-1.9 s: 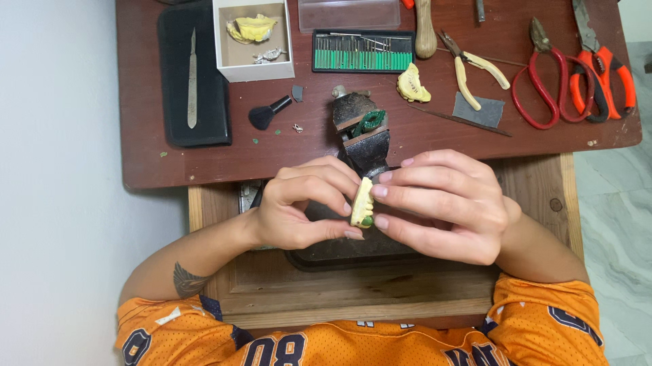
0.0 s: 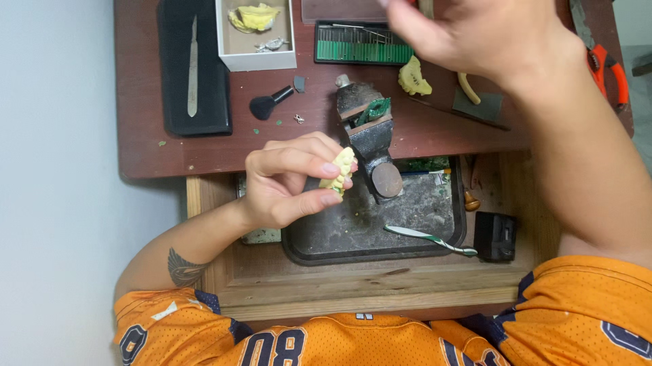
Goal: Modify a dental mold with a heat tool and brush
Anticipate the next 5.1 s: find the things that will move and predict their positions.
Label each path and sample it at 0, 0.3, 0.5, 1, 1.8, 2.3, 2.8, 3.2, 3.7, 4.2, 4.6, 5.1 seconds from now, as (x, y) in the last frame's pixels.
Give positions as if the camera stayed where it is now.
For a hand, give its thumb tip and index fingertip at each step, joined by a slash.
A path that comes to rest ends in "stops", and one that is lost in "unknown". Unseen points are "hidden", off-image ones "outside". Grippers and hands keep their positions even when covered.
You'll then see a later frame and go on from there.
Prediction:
yellow dental mold with green wax tooth: (339, 173) (351, 170) (355, 171) (365, 190) (349, 182) (277, 117) (200, 25) (153, 41) (154, 37) (151, 36) (144, 30) (161, 57)
white open cardboard box: (256, 30) (256, 30) (256, 30) (256, 30) (256, 30) (256, 30) (256, 30) (255, 28) (257, 6) outside stops
small black brush: (271, 103) (271, 103) (271, 103) (271, 103) (271, 103) (271, 103) (271, 103) (271, 103) (271, 103) (271, 103) (268, 96) (272, 88)
left hand: (339, 200)/(334, 175) (349, 193)/(348, 169) (352, 195)/(353, 171) (359, 217)/(363, 196) (340, 208)/(349, 181) (281, 146)/(260, 108) (194, 40)/(194, 17) (209, 56)/(153, 13) (242, 97)/(170, 32) (237, 93)/(167, 32) (237, 94)/(158, 23) (218, 87)/(152, 31)

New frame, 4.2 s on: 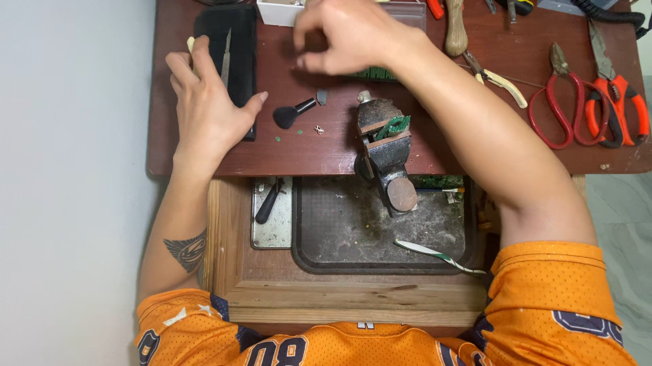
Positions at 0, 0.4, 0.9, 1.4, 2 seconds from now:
yellow dental mold with green wax tooth: (191, 45) (186, 39) (198, 64) (207, 50) (226, 52)
small black brush: (293, 112) (294, 105) (298, 98) (303, 90) (303, 90)
metal scalpel: (226, 63) (226, 63) (226, 63) (224, 70) (296, 66)
left hand: (264, 100)/(206, 41) (264, 101)/(199, 34) (246, 94)/(192, 40) (218, 90)/(206, 30) (288, 86)/(229, 14)
right hand: (305, 81)/(300, 67) (311, 102)/(305, 94) (292, 103)/(291, 90) (312, 73)/(311, 58) (316, 82)/(314, 65)

